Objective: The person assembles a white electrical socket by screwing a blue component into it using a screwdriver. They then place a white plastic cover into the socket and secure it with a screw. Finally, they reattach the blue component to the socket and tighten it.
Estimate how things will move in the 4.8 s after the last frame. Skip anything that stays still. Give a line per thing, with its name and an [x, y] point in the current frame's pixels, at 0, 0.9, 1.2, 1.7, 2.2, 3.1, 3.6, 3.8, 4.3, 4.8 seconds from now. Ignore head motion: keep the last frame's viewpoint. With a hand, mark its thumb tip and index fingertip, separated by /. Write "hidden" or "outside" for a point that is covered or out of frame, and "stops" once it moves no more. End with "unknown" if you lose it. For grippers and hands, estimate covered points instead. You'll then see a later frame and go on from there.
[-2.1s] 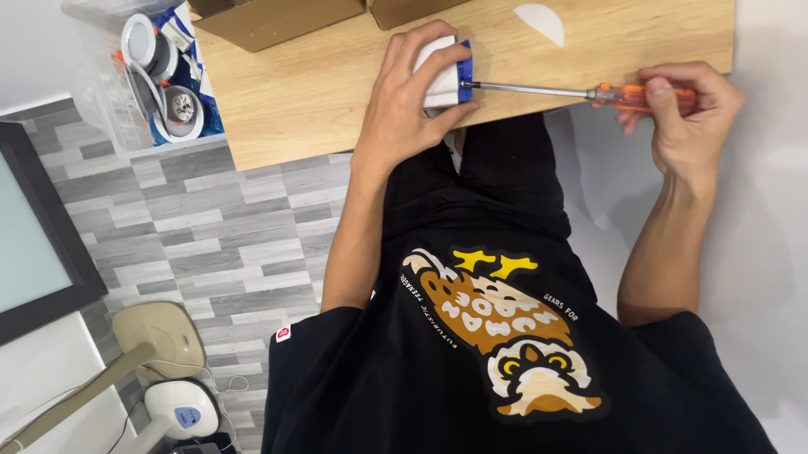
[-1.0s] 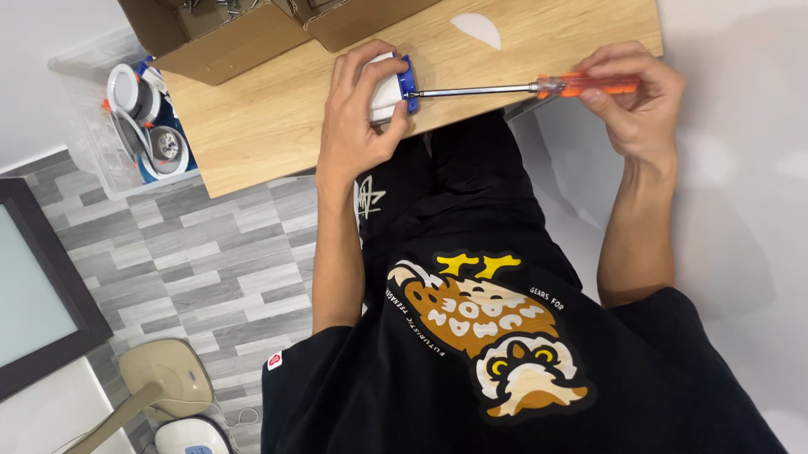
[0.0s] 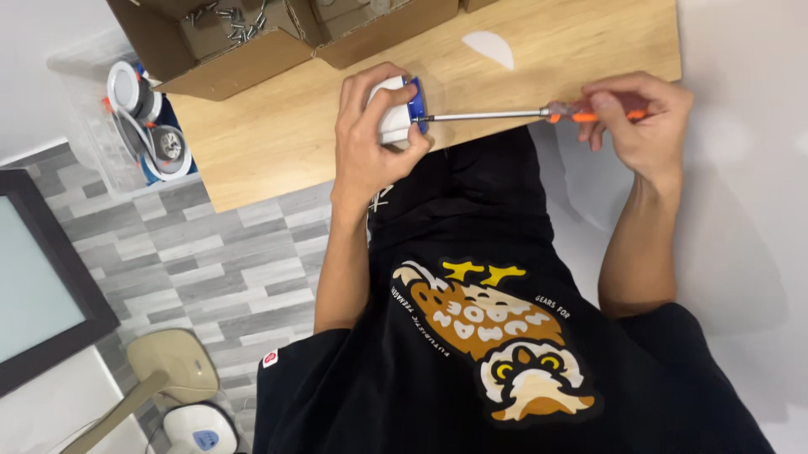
white socket with blue end piece: [398, 110] [388, 115] [384, 117] [384, 117] [386, 115] [386, 122] stops
orange-handled screwdriver: [545, 113] [556, 113] [559, 115] [571, 93] [565, 98] [547, 117] [540, 124] stops
small metal screw: [420, 119] [415, 112] [369, 97] hidden hidden hidden hidden hidden hidden hidden
left hand: [414, 123]/[412, 96] [416, 112]/[410, 102] [364, 104]/[364, 101] [234, 35]/[217, 56] [415, 121]/[385, 87] [418, 133]/[404, 119] [416, 136]/[410, 120] stops
right hand: [594, 89]/[587, 92] [620, 113]/[610, 102] [626, 125]/[616, 103] [627, 120]/[629, 95] [643, 99]/[647, 89] [622, 110]/[625, 104] [610, 109]/[600, 114] [592, 123]/[600, 108] [584, 145]/[597, 105] [583, 127]/[604, 103]

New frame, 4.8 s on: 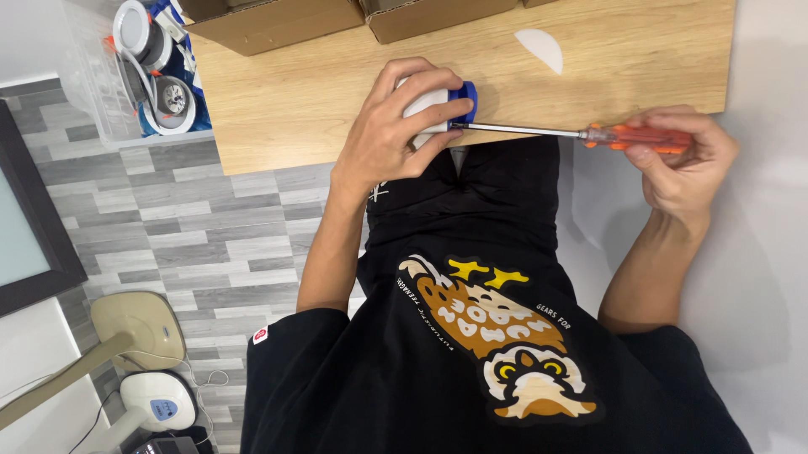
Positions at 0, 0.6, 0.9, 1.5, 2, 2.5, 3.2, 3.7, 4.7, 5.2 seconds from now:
left hand: [464, 125]/[469, 105] [463, 125]/[472, 106] [463, 123]/[474, 105] [462, 125]/[473, 106] [457, 122]/[472, 105] [458, 122]/[470, 106] [450, 122]/[471, 107] stops
right hand: [627, 144]/[653, 123] [631, 132]/[640, 114] [619, 146]/[644, 114] [617, 144]/[645, 127] [633, 137]/[645, 131] [638, 123]/[625, 128] [630, 155]/[630, 122] [623, 145]/[649, 132] [671, 118]/[640, 113] [630, 143]/[652, 123]

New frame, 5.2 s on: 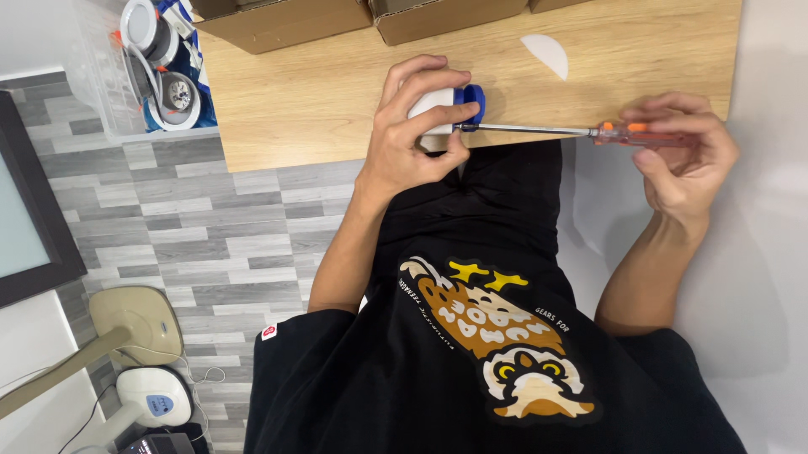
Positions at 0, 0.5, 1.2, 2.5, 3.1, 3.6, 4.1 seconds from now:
orange-handled screwdriver: [591, 132] [595, 135] [610, 136] [621, 131] [602, 143] [595, 146] [584, 154]
left hand: [455, 124]/[477, 111] [455, 121]/[477, 107] [469, 121]/[468, 118] [469, 133]/[446, 84] [470, 138]/[452, 126] [464, 143]/[461, 125] [466, 142]/[471, 125]
right hand: [634, 147]/[656, 129] [648, 148]/[661, 143] [669, 157]/[687, 154] [710, 133]/[699, 130] [689, 142]/[686, 142] [678, 141]/[674, 139] [632, 164]/[640, 148]

